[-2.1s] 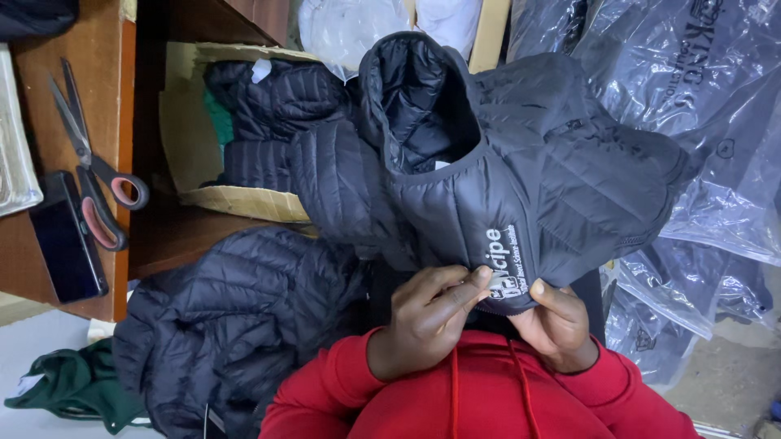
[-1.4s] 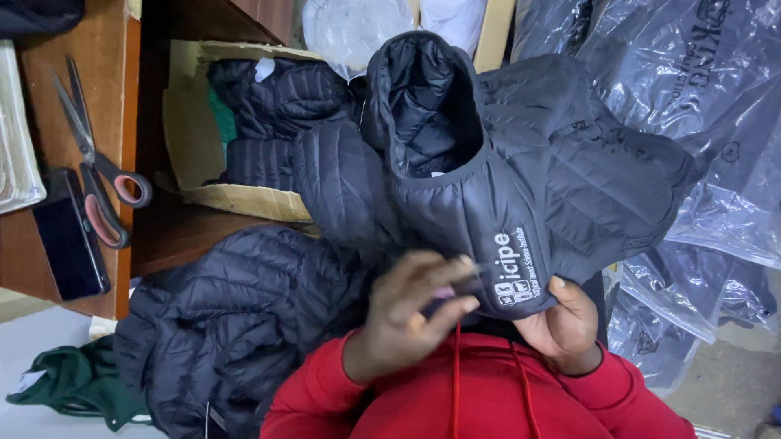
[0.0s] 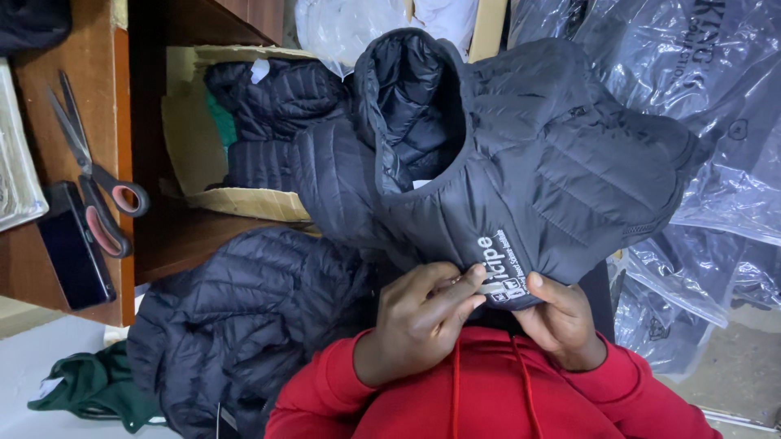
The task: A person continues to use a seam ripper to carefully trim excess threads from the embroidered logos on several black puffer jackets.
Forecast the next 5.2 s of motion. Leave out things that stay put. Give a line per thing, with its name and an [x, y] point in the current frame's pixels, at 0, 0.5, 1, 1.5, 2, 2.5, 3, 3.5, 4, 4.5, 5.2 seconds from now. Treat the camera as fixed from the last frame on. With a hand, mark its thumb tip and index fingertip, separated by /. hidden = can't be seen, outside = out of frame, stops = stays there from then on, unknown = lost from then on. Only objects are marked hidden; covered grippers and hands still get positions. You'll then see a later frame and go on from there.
left hand: [481, 302]/[482, 278] [480, 304]/[483, 278] [476, 306]/[482, 277] [478, 304]/[485, 277] [471, 295]/[484, 277] [469, 293]/[482, 276] [474, 300]/[478, 282] [477, 308]/[477, 282] [465, 308]/[469, 284] [463, 307]/[468, 284] [459, 305]/[460, 300]
right hand: [530, 282]/[510, 252] [530, 283]/[509, 255] [532, 283]/[512, 248] [530, 283]/[507, 257] [530, 281]/[502, 259] [530, 281]/[508, 253] [531, 289]/[512, 245] [524, 286]/[501, 268] [526, 287]/[499, 259] [528, 285]/[507, 259] [526, 284]/[507, 260]

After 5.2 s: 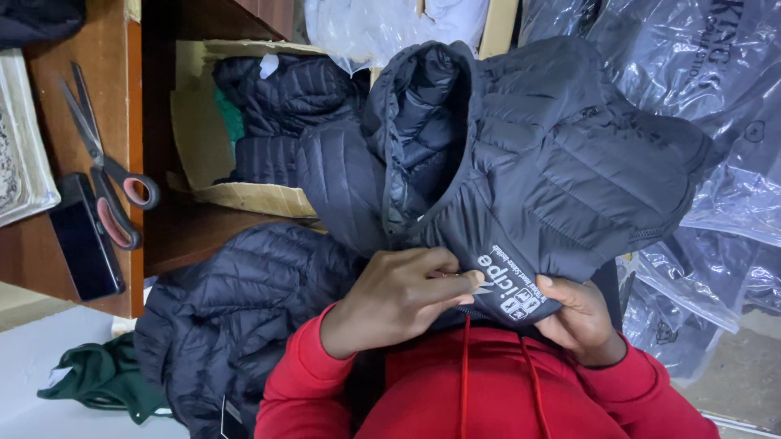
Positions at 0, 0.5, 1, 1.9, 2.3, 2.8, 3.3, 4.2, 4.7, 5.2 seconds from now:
left hand: [471, 302]/[472, 298] [466, 297]/[476, 283] [472, 302]/[473, 295] [470, 302]/[468, 299] [468, 300]/[466, 299] [467, 297]/[469, 296] [460, 291]/[468, 295] [464, 297]/[473, 293] [474, 315]/[475, 287] [476, 311]/[479, 283]
right hand: [537, 282]/[519, 258] [535, 286]/[515, 250] [537, 279]/[516, 257] [537, 281]/[517, 259] [540, 282]/[519, 259] [540, 282]/[519, 261] [537, 280]/[518, 253] [541, 280]/[517, 260] [536, 290]/[525, 289] [539, 281]/[523, 263]

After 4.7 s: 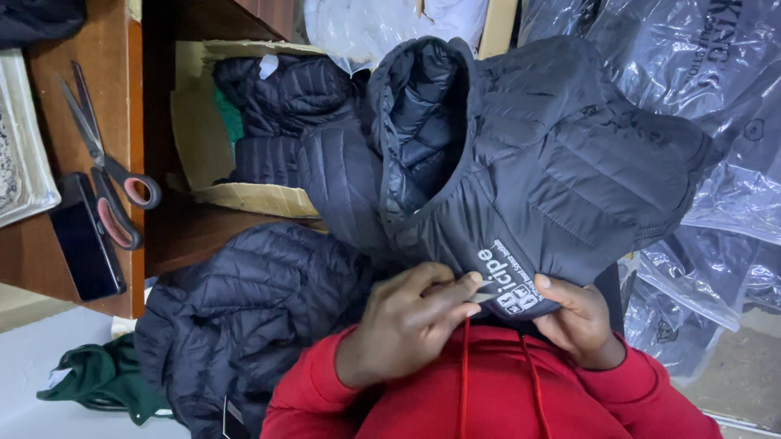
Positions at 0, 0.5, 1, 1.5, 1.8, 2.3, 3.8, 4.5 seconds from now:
left hand: [477, 313]/[478, 286] [479, 310]/[482, 282] [483, 309]/[484, 279] [478, 299]/[485, 283] [479, 301]/[480, 278] [469, 296]/[480, 277] [475, 304]/[477, 278] [475, 304]/[478, 276]
right hand: [537, 290]/[526, 288] [541, 280]/[525, 263] [539, 283]/[533, 240] [538, 280]/[532, 239] [538, 280]/[529, 252] [537, 283]/[525, 247] [537, 285]/[512, 265] [538, 287]/[515, 259]

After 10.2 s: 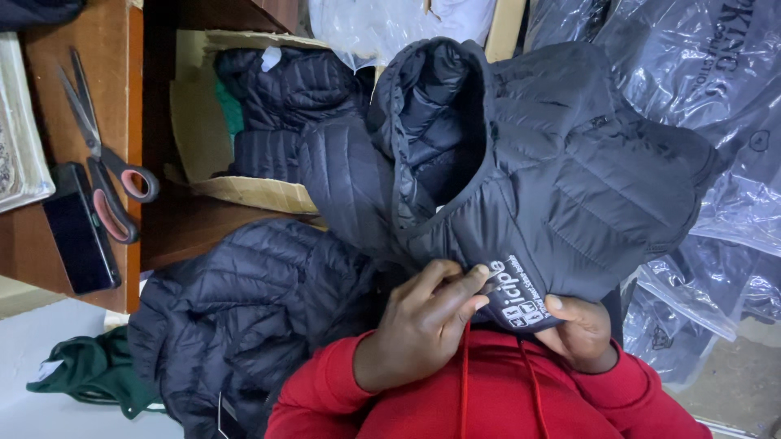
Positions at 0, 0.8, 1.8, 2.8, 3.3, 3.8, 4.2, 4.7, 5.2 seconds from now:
left hand: [482, 308]/[484, 278] [486, 308]/[485, 276] [475, 292]/[483, 279] [473, 299]/[478, 286] [479, 301]/[481, 291] [465, 295]/[468, 297] [463, 292]/[475, 291] [466, 293]/[479, 287] [483, 317]/[482, 290]
right hand: [549, 304]/[519, 253] [548, 299]/[522, 257] [547, 302]/[519, 259] [549, 300]/[515, 272] [541, 310]/[508, 280] [540, 309]/[511, 281] [536, 305]/[504, 273] [539, 303]/[508, 267] [536, 304]/[525, 252]

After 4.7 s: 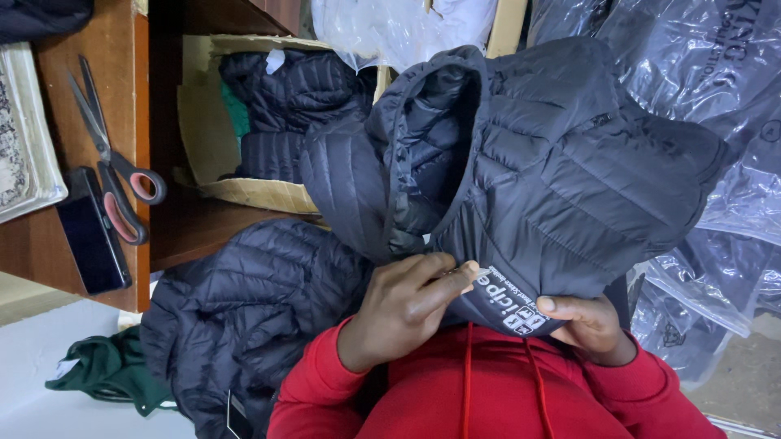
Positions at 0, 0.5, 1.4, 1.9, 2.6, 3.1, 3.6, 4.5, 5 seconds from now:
small metal thread snips: [470, 274] [476, 293] [484, 278] [489, 275] [488, 270] [491, 270] [489, 269] [478, 268] [477, 267]
left hand: [466, 289]/[478, 283] [483, 313]/[481, 286] [486, 302]/[489, 273] [491, 299]/[492, 268] [491, 295]/[492, 264] [491, 292]/[492, 263] [490, 292]/[492, 264] [486, 283]/[488, 265] [478, 279]/[487, 264]
right hand: [541, 298]/[508, 263] [538, 300]/[527, 248] [537, 299]/[519, 255] [537, 296]/[520, 250] [538, 290]/[524, 244] [537, 289]/[523, 242] [536, 291]/[526, 247] [536, 294]/[518, 249] [536, 290]/[527, 245]

